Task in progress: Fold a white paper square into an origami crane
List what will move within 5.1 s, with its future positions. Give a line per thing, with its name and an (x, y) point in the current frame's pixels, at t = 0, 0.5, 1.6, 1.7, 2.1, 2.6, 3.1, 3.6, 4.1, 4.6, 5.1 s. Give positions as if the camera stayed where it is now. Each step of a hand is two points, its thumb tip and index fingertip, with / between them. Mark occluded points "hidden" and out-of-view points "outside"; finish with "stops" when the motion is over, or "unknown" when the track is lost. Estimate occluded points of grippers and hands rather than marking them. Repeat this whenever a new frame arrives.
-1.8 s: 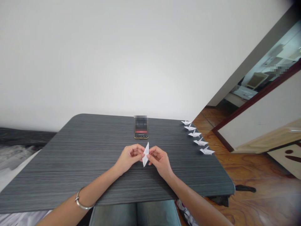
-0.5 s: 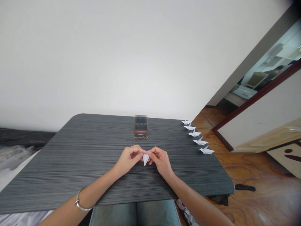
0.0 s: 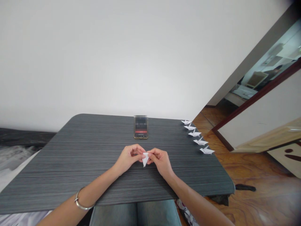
white origami paper crane: (145, 159) (145, 159) (150, 176) (150, 176) (150, 177) (149, 154) (147, 151) (146, 152) (145, 152) stops
left hand: (146, 157)/(145, 154) (147, 156)/(144, 153) (147, 154)/(146, 154) (146, 153)/(145, 152) (147, 179)/(149, 171) (144, 155)/(143, 156) (144, 153)/(144, 155) (143, 155)/(145, 148) (145, 153)/(147, 154) (145, 153)/(142, 149) (145, 153)/(142, 152)
right hand: (147, 154)/(145, 155) (146, 154)/(145, 155) (147, 152)/(147, 153) (147, 151)/(147, 153) (151, 150)/(151, 151) (153, 148)/(152, 144) (148, 153)/(148, 152) (146, 155)/(147, 154) (147, 155)/(149, 154) (147, 154)/(146, 153) (145, 156)/(146, 152)

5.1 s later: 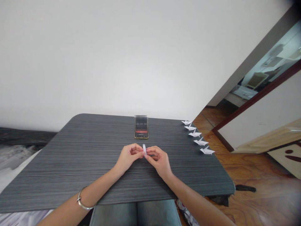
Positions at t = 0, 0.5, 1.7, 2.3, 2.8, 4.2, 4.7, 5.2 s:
left hand: (146, 153)/(143, 152) (146, 153)/(143, 149) (144, 153)/(145, 154) (144, 158)/(146, 158) (144, 159)/(147, 158) (144, 156)/(144, 154) (146, 154)/(144, 149) (146, 155)/(144, 149)
right hand: (146, 156)/(146, 152) (147, 155)/(146, 152) (149, 154)/(147, 154) (150, 158)/(149, 158) (151, 158)/(150, 159) (148, 160)/(148, 157) (148, 154)/(147, 151) (148, 153)/(147, 150)

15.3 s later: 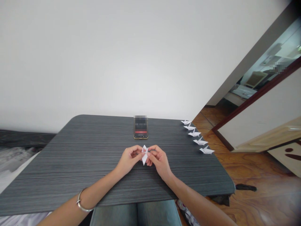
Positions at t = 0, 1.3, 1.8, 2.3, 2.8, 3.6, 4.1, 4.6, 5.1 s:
left hand: (146, 154)/(146, 154) (148, 156)/(147, 158) (147, 155)/(147, 158) (146, 153)/(144, 158) (145, 153)/(143, 158) (145, 154)/(141, 158) (142, 146)/(145, 152) (147, 154)/(146, 156) (148, 157)/(145, 160)

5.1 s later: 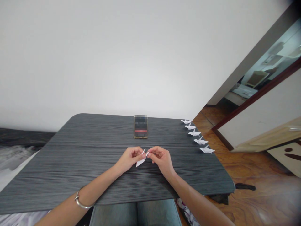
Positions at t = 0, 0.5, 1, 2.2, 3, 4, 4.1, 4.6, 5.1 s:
white origami paper crane: (142, 159) (141, 159) (140, 159) (141, 157) (143, 158) (143, 152) stops
right hand: (148, 154)/(148, 153) (147, 156)/(146, 154) (148, 157)/(146, 156) (150, 158)/(147, 160) (153, 157)/(150, 160) (149, 155)/(148, 157) stops

